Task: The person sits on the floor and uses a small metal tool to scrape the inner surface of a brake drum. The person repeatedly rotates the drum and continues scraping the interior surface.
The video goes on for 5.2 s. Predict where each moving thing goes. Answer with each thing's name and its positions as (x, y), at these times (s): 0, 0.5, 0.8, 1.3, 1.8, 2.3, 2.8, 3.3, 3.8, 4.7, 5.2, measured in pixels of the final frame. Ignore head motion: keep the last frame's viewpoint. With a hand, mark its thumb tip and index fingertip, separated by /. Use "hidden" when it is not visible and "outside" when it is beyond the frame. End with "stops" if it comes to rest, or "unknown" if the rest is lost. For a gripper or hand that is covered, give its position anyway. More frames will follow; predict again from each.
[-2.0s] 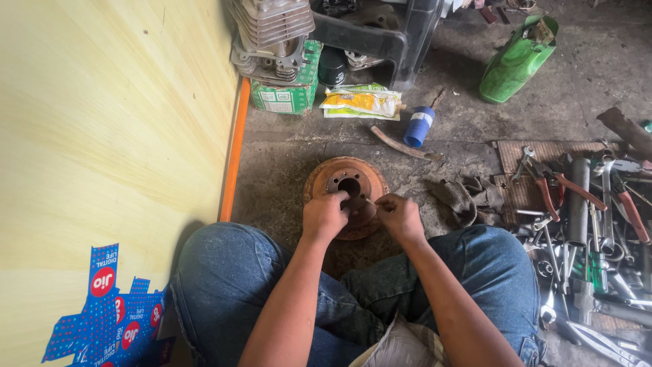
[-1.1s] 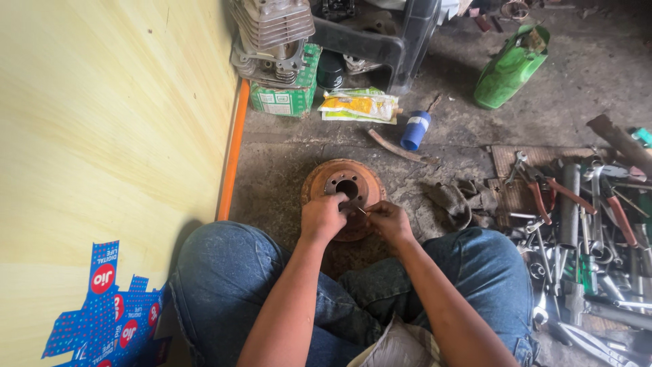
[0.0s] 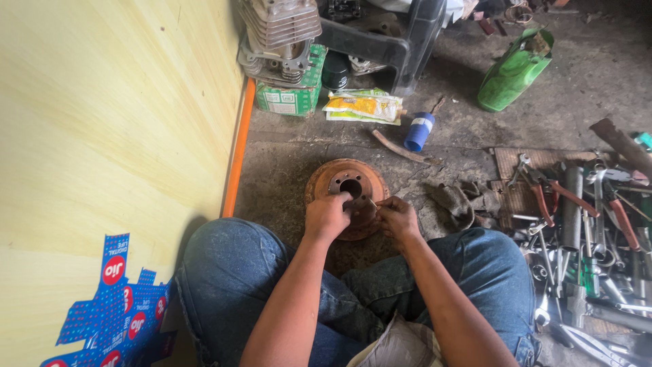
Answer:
small metal scraping tool: (376, 205) (378, 207) (373, 210) (369, 215) (376, 209) (371, 211) (367, 217) (365, 209) (364, 209) (371, 200) (370, 204)

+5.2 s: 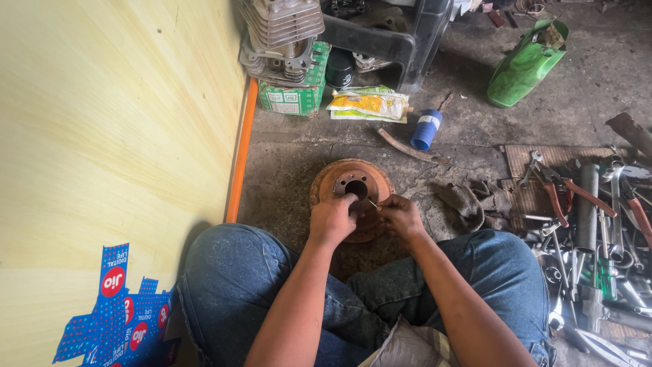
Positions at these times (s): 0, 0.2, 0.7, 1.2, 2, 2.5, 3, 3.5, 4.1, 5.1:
small metal scraping tool: (375, 206) (376, 203) (375, 202) (375, 203) (376, 201) (379, 201) (388, 207) (386, 194) (385, 198) (381, 193)
right hand: (378, 210)/(379, 208) (380, 208)/(381, 205) (381, 207)/(381, 205) (380, 208)/(380, 206) (383, 205)/(382, 205) (385, 205)/(384, 205) (391, 204)/(393, 206) (391, 200)/(388, 193) (385, 201)/(384, 194) (384, 192)/(384, 189)

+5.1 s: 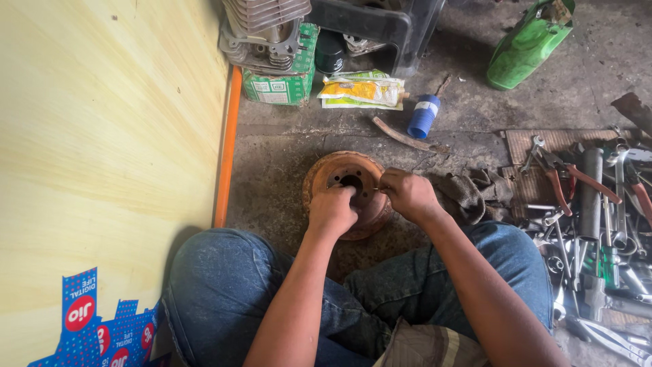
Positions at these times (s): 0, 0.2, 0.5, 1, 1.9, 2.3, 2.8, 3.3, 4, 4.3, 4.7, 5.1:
small metal scraping tool: (379, 190) (379, 186) (379, 186) (379, 187) (390, 186) (381, 191) (379, 191) (379, 186) (379, 185) (377, 184) (380, 188) (405, 193)
right hand: (382, 188)/(383, 185) (383, 186)/(379, 181) (383, 186)/(380, 181) (384, 186)/(381, 180) (395, 189)/(391, 183) (382, 191)/(383, 187) (382, 190)/(381, 186) (381, 189)/(380, 182) (382, 187)/(379, 181) (382, 187)/(379, 182) (383, 198)/(377, 188) (409, 191)/(406, 186)

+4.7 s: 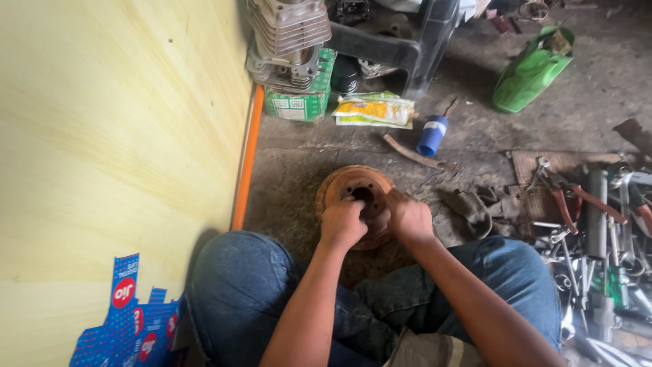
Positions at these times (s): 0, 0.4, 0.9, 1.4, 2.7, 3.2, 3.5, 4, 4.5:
rusty brake drum: (359, 207) (354, 217) (347, 235) (349, 235) (348, 216) (345, 212) stops
small metal scraping tool: (386, 204) (410, 208) (433, 227) (403, 246) (395, 218) (376, 201) (369, 199) stops
left hand: (359, 220)/(361, 208) (359, 228)/(358, 216) (347, 233)/(348, 235) (349, 247)/(353, 211) (339, 227)/(344, 210) (352, 225)/(344, 205) (341, 228)/(344, 204) (350, 227)/(344, 205) (351, 226)/(344, 205)
right hand: (389, 213)/(384, 203) (413, 206)/(410, 202) (432, 225)/(433, 220) (405, 245)/(402, 237) (391, 219)/(389, 213) (380, 200)/(376, 196) (381, 199)/(375, 195) (386, 194)/(375, 195) (379, 192)/(371, 188)

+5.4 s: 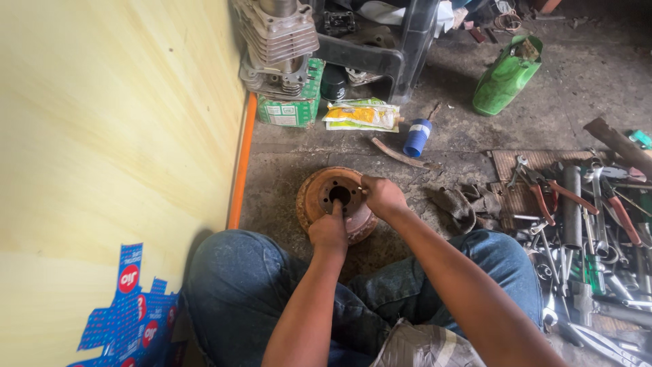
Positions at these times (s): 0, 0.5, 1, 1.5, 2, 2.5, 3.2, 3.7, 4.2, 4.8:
rusty brake drum: (337, 205) (342, 221) stops
left hand: (347, 219)/(337, 201) (435, 332)/(436, 318) outside outside outside outside outside (448, 352)/(438, 354) (362, 334)/(362, 316) (401, 358)/(432, 314)
right hand: (369, 190)/(363, 186) (403, 210)/(401, 204) (416, 244)/(422, 234) (417, 240)/(426, 232) (404, 236)/(412, 228) (389, 237)/(396, 230) (392, 234)/(398, 228) (389, 239)/(393, 232) (390, 236)/(391, 230) (398, 227)/(398, 223)

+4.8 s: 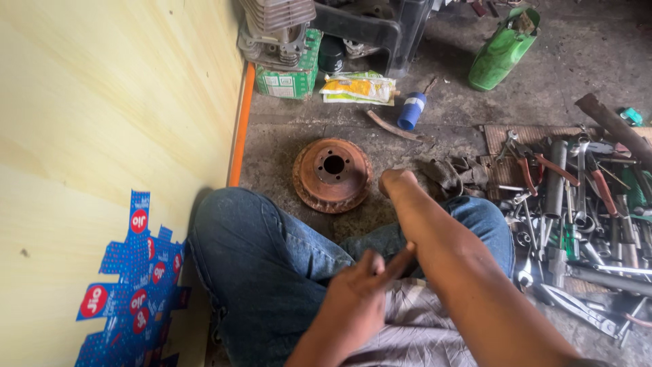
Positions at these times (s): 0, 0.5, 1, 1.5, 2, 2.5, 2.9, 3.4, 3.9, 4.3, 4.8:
rusty brake drum: (332, 175) (336, 165) stops
small metal scraping tool: hidden (378, 153) (359, 159) (357, 164) (366, 160) (363, 168) (363, 169) (366, 166) (360, 163) (358, 161) (356, 167)
left hand: (386, 285)/(414, 246) (352, 176)/(331, 128) (350, 176)/(332, 130) (349, 173)/(332, 128) (351, 174)/(333, 129) (349, 176)/(333, 130) (335, 174)/(333, 128) (350, 175)/(333, 128) (334, 172)/(334, 127) (343, 174)/(333, 129) (340, 173)/(334, 128)
right hand: (393, 192)/(392, 189) (379, 154)/(374, 146) (362, 160)/(360, 156) (362, 163)/(360, 159) (369, 161)/(366, 158) (365, 170)/(364, 166) (363, 171)/(362, 167) (367, 168)/(368, 168) (363, 166)/(362, 162) stops

